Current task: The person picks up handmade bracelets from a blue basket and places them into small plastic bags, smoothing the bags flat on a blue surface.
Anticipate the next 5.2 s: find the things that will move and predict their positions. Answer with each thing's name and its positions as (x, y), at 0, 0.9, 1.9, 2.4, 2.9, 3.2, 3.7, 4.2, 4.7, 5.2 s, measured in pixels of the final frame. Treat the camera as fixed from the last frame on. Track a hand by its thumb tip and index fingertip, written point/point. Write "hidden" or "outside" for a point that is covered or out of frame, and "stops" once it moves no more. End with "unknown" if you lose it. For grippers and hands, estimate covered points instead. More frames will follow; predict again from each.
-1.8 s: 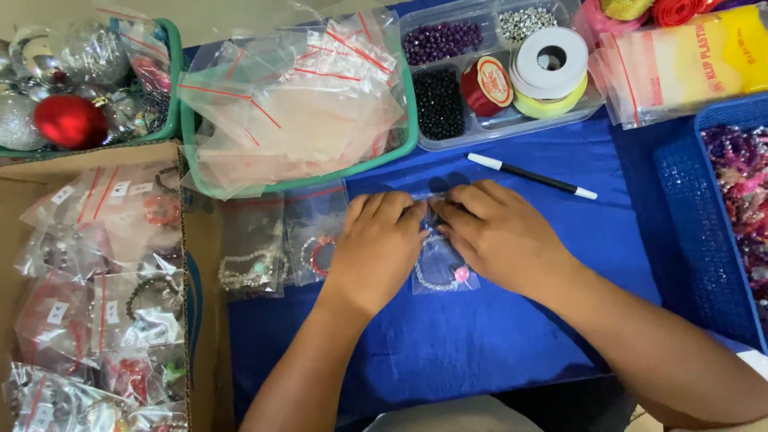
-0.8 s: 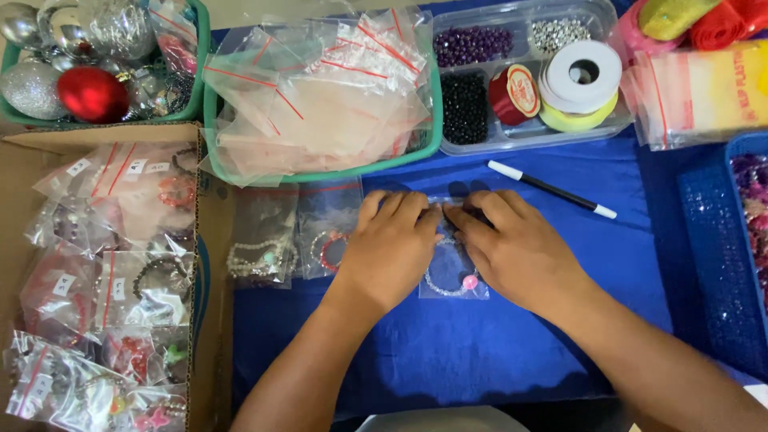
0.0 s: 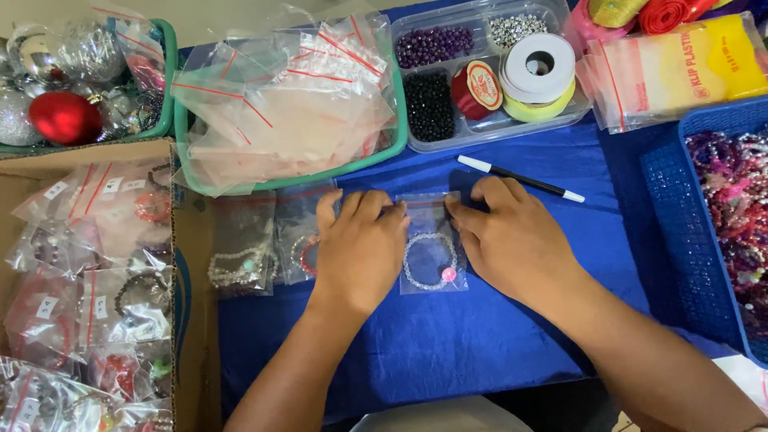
bagged clear bracelet with pink bead: (431, 245) (427, 244) (309, 226) (306, 226) (311, 234) stops
left hand: (406, 222)/(403, 209) (404, 228)/(395, 229) (386, 248)/(347, 206) (341, 261)/(325, 207) (424, 236)/(398, 194) (438, 218)/(439, 195) (449, 222)/(454, 187) (458, 221)/(467, 187) stops
right hand: (461, 227)/(449, 203) (447, 235)/(451, 197) (441, 237)/(450, 184) (441, 238)/(449, 187) (444, 240)/(449, 187) (451, 231)/(449, 185) (478, 206)/(495, 162) outside (758, 258)/outside outside

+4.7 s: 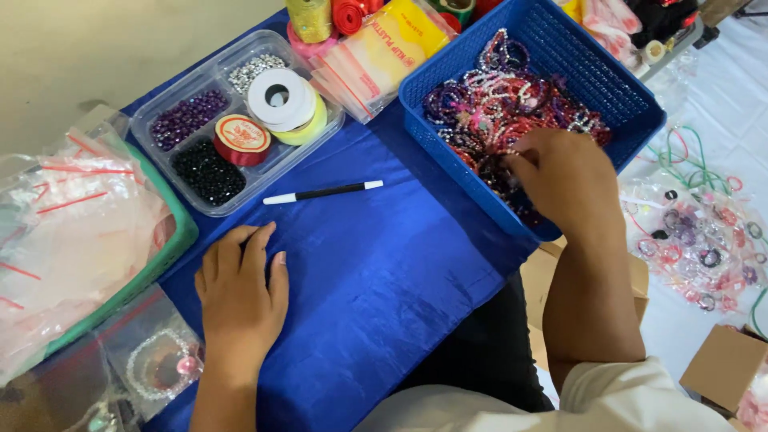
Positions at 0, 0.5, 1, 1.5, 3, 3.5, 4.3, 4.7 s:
multicolored bead bracelet: (514, 166) (494, 155) (276, 277) (276, 271) (262, 281) (270, 287) stops
small clear zip bag: hidden hidden hidden hidden (122, 284) (251, 244) (229, 254) (271, 281)
left hand: (281, 257)/(270, 226) (284, 257)/(271, 224) (247, 257)/(250, 235) (271, 269)/(255, 258) (135, 286)/(127, 272) (242, 283)/(236, 273) (186, 273)/(132, 256) (247, 281)/(231, 256)
right hand: (508, 162)/(517, 157) (473, 140)/(481, 131) (290, 251)/(286, 232) (268, 236)/(283, 231) (277, 263)/(280, 246) (264, 264)/(218, 198) (270, 239)/(267, 233) (276, 258)/(278, 260)

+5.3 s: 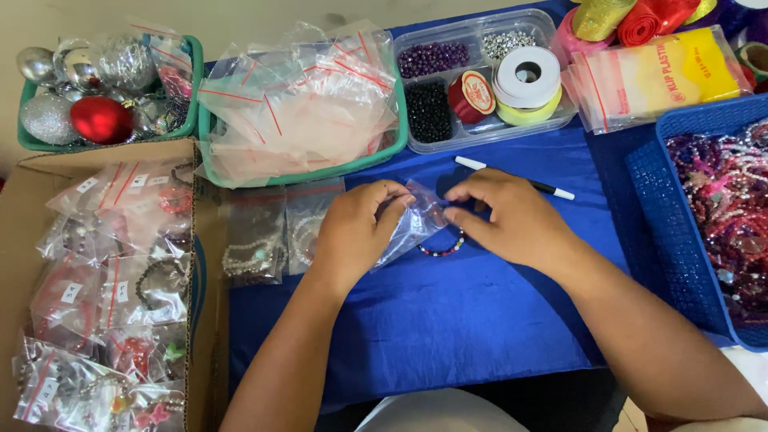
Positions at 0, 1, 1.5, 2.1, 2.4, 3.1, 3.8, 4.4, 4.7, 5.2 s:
multicolored bead bracelet: (440, 236) (459, 200) (443, 212) (442, 219) (440, 221) (440, 237) (450, 234) (441, 236) (441, 261) (444, 268)
small clear zip bag: (408, 224) (414, 216) (423, 228) (426, 249) (423, 249) (425, 258) (453, 249) (445, 246) stops
left hand: (410, 200)/(404, 194) (408, 198)/(404, 195) (421, 207)/(417, 200) (438, 229)/(417, 204) (435, 221)/(419, 208) (436, 219)/(433, 207) (427, 218)/(425, 207) (424, 213)/(425, 206) (423, 244)/(426, 204) (422, 257)/(422, 209)
right hand: (447, 214)/(450, 195) (464, 213)/(468, 200) (451, 227)/(449, 211) (460, 207)/(449, 189) (457, 213)/(449, 181) (451, 217)/(441, 193) (449, 215)/(446, 206) (446, 210)/(443, 201) (449, 248)/(440, 208) (449, 254)/(438, 209)

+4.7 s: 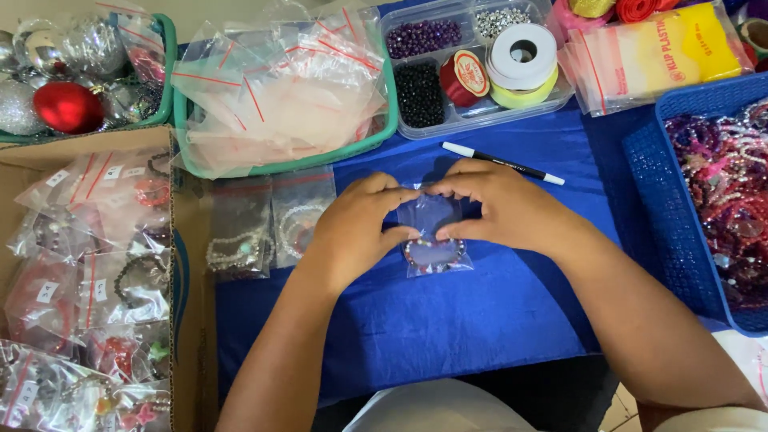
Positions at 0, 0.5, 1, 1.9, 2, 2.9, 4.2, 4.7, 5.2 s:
multicolored bead bracelet: (433, 252) (437, 260) (437, 255) (435, 254) (434, 257) (342, 247) hidden (318, 233) (318, 233)
small clear zip bag: (434, 232) (436, 234) (437, 240) (433, 236) (433, 238) (341, 229) (298, 215) (316, 218) (316, 218)
left hand: (414, 235)/(417, 194) (413, 249)/(413, 199) (416, 235)/(412, 203) (410, 228)/(397, 208) (412, 227)/(390, 216) (323, 216)/(307, 221) (362, 231)/(312, 187) (437, 222)/(431, 193) (439, 220)/(437, 189)
right hand: (441, 239)/(432, 198) (441, 245)/(429, 199) (437, 234)/(422, 202) (466, 217)/(453, 198) (463, 219)/(454, 200) (448, 218)/(446, 163) (453, 226)/(450, 176) (455, 225)/(450, 177) (453, 227)/(449, 183)

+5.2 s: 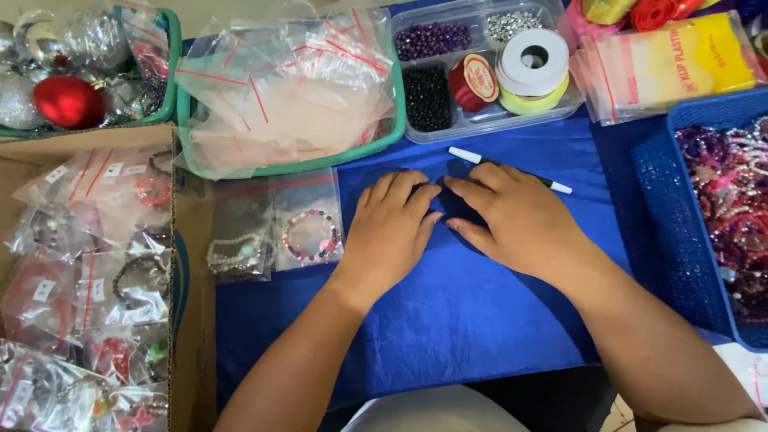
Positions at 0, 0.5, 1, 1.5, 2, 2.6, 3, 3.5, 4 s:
black bracelet with pale blue bead: hidden hidden hidden hidden hidden hidden (485, 150) (454, 191) (447, 188)
black bracelet with yellow-green bead: hidden hidden hidden hidden hidden hidden (598, 194) (573, 179) (558, 170)
left hand: (437, 221)/(437, 189) (437, 215)/(437, 183) (445, 211)/(454, 187) (446, 211)/(456, 187) (449, 210)/(458, 185) (448, 212)/(458, 188) (446, 205)/(444, 153) (426, 194)/(438, 185) (429, 192)/(427, 158)
right hand: (452, 228)/(449, 183) (459, 230)/(461, 190) (571, 220)/(580, 199) (751, 243)/outside outside (606, 177)/(617, 164) (471, 182)/(470, 167) (518, 130)/(513, 117) (554, 160)/(560, 143)

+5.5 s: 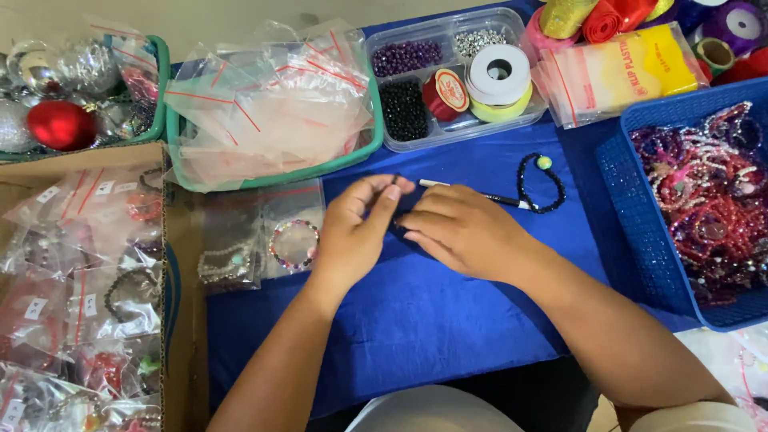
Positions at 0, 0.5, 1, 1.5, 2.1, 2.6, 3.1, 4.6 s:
black bracelet with pale blue bead: (398, 221) (414, 212) (410, 206) (411, 220) stops
small clear zip bag: hidden hidden hidden hidden (269, 132) (411, 167) (416, 184) (395, 150)
left hand: (393, 189)/(402, 182) (422, 213)/(427, 205) (408, 201)/(399, 183) (392, 186)/(367, 164) (316, 132)/(267, 119) (399, 210)/(406, 197) (398, 191)/(399, 176) (410, 198)/(402, 193)
right hand: (410, 242)/(403, 226) (426, 201)/(416, 184) (424, 201)/(411, 177) (417, 209)/(413, 192) (410, 215)/(408, 195) (420, 205)/(430, 145) (430, 184)/(430, 166) (416, 203)/(405, 182)

